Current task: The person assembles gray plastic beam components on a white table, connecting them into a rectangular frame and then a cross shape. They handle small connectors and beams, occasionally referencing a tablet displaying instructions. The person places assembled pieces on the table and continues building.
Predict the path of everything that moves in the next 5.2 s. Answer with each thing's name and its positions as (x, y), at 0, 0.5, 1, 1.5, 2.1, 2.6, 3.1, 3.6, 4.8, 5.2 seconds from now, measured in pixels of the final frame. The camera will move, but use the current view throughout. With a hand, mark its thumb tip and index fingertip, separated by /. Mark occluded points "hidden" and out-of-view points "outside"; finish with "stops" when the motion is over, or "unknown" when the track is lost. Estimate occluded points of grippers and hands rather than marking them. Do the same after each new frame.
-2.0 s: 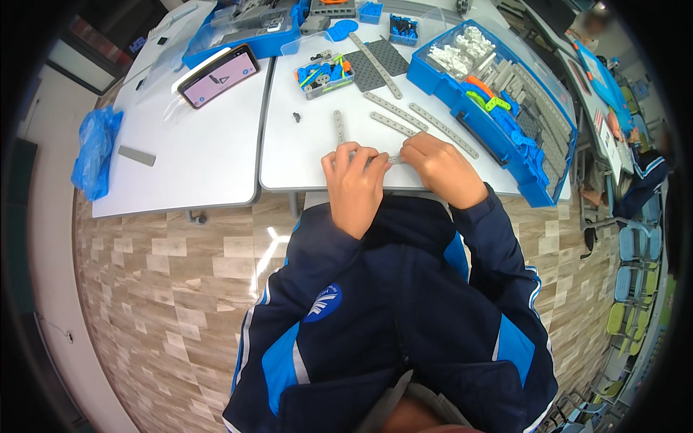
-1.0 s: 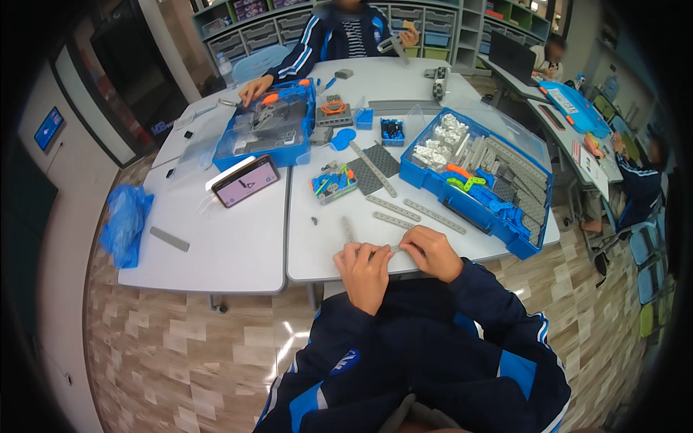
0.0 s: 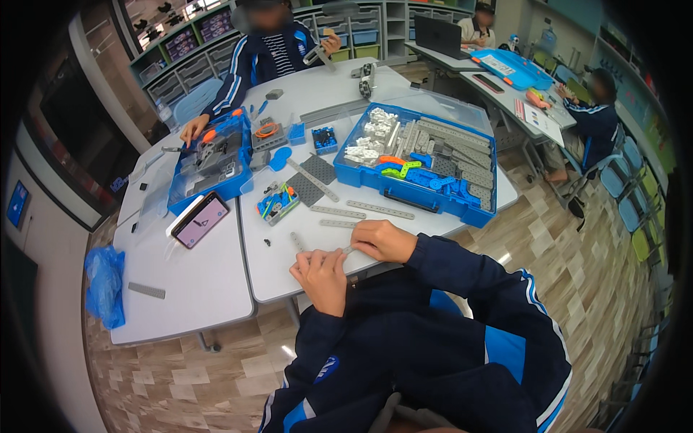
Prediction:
right hand: (356, 248)/(357, 244) (357, 250)/(357, 244) (365, 246)/(361, 244) (363, 245)/(358, 243) (367, 237)/(364, 234) (368, 239)/(360, 237) (368, 240)/(359, 238) (364, 243)/(361, 239) (355, 236)/(353, 237) (348, 238)/(348, 239)

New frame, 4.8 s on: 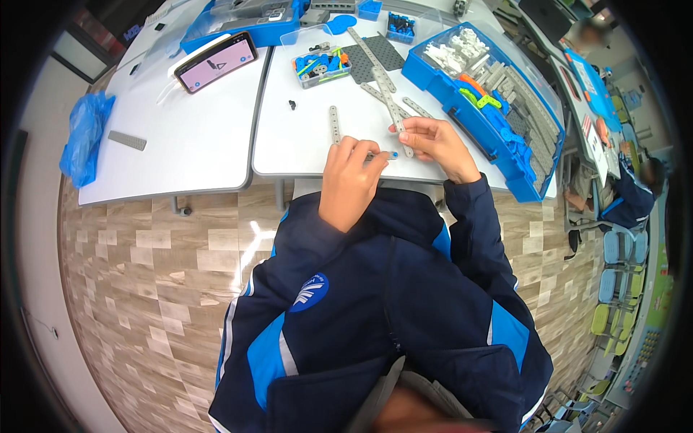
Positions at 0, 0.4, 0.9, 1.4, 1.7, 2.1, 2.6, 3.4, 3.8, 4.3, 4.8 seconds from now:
L-shaped gray beam assembly: (336, 132) (339, 132) (340, 132) (342, 135) (343, 137) (344, 140) (345, 142) (346, 144) (347, 138) stops
long gray perforated beam: (392, 110) (378, 114) (375, 117) (372, 118) (372, 120) (372, 123) stops
left hand: (381, 166)/(386, 156) (376, 163)/(387, 154) (379, 165)/(388, 153) (381, 174)/(393, 156) (380, 178)/(396, 158) (386, 183)/(399, 160) (392, 186)/(399, 159) (394, 187)/(400, 159) (355, 136)/(341, 119) (348, 135)/(341, 122) (347, 132)/(341, 118)
right hand: (401, 134)/(395, 135) (390, 133)/(386, 134) (384, 137)/(385, 133) (385, 140)/(384, 135) stops

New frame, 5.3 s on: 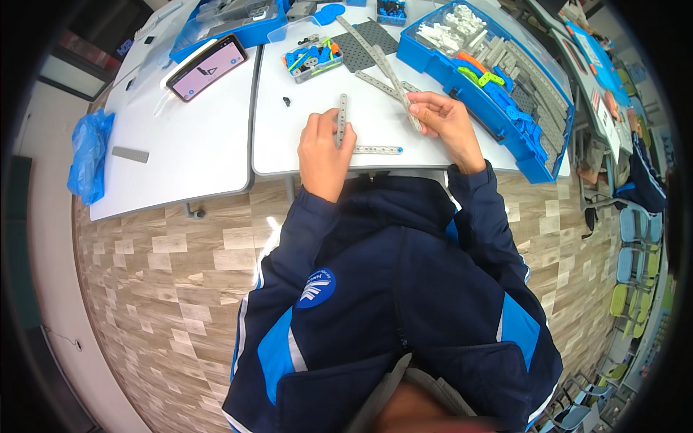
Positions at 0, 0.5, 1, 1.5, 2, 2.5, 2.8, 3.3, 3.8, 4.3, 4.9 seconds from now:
long gray perforated beam: (397, 88) (398, 78) (376, 97) (386, 102) (402, 122) (390, 141) (390, 143) (395, 141) (393, 140) (357, 125) (307, 119)
left hand: (347, 129)/(337, 115) (353, 117)/(338, 97) (378, 125)/(378, 115) (391, 137)/(389, 134) (400, 155)/(398, 152) (389, 139)/(392, 145) (389, 138)/(391, 147) (382, 136)/(389, 149) (388, 140)/(390, 147) (347, 125)/(356, 132) (293, 130)/(309, 123)
right hand: (410, 110)/(403, 98) (410, 112)/(402, 97) (392, 149)/(387, 136) (390, 157)/(390, 151) (401, 140)/(401, 139) (391, 158)/(395, 159) (392, 160)/(396, 160) (397, 161)/(402, 161) (398, 159)/(396, 160) (450, 129)/(425, 135) (393, 153)/(398, 157)

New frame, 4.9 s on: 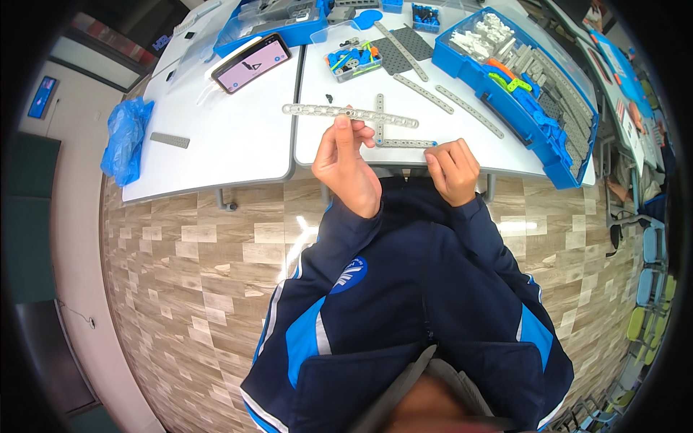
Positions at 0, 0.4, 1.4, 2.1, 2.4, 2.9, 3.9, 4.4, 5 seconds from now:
long gray perforated beam: (350, 113) (359, 114) (384, 116) (391, 121) (421, 128) (425, 130) (419, 142) (420, 142) (437, 157)
left hand: (337, 122)/(352, 117) (346, 123)/(360, 118) (386, 125)/(395, 125) (426, 140)/(425, 152) (443, 157)/(443, 165) (444, 163)/(442, 170) (422, 144)/(419, 151) (422, 143)/(420, 153) (438, 167)/(432, 167)
right hand: (427, 153)/(432, 156) (428, 153)/(432, 156) (436, 141)/(428, 148) (439, 146)/(429, 156) (454, 126)/(437, 140) (434, 142)/(434, 145) (426, 156)/(428, 157) (427, 156)/(428, 157) (431, 147)/(429, 147)

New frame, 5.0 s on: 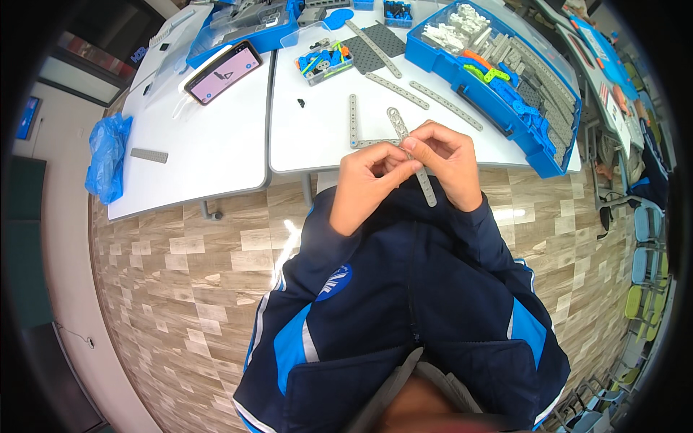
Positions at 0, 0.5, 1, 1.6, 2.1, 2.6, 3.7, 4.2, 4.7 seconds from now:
long gray perforated beam: (413, 155) (407, 163) (416, 182) (404, 176) (379, 117) (396, 128) stops
gray perforated beam: (397, 90) (397, 90) (397, 90) (398, 89) (408, 98) (396, 118) (401, 123) stops
left hand: (415, 166)/(409, 166) (391, 141)/(388, 146) (409, 156)/(403, 164) (386, 142)/(379, 155) (341, 109)/(347, 119) (364, 114)/(368, 122) (362, 117)/(363, 127) stops
right hand: (406, 145)/(404, 146) (395, 154)/(396, 155) (411, 135)/(408, 138) (418, 105)/(424, 96) (436, 123)/(436, 117) (432, 126)/(427, 127) (443, 128)/(436, 133) (445, 130)/(440, 136) (445, 132)/(441, 138)

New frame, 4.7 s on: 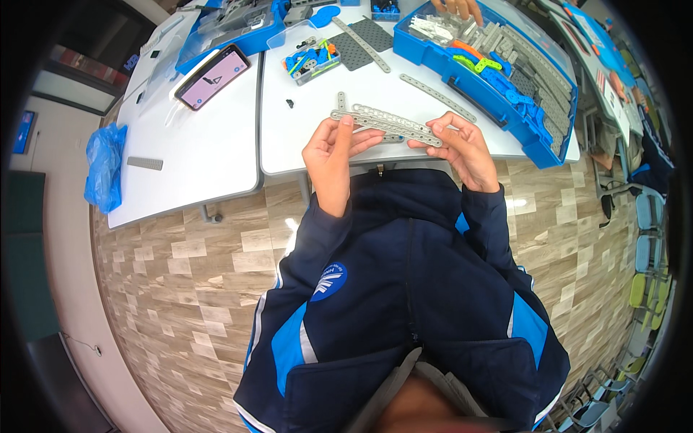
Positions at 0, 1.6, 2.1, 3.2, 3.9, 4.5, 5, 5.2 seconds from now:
L-shaped gray beam assembly: (390, 139) (360, 145) (365, 141) (354, 124) stops
long gray perforated beam: (387, 128) (386, 88) stops
gray perforated beam: (394, 119) (373, 112) (370, 112) (382, 104) stops
left hand: (348, 116)/(356, 127) (350, 122)/(334, 123) (353, 114)/(338, 113) (358, 116)/(347, 100) stops
right hand: (437, 125)/(433, 131) (392, 120)/(401, 125) (391, 124)/(389, 110) (397, 117)/(395, 113) stops

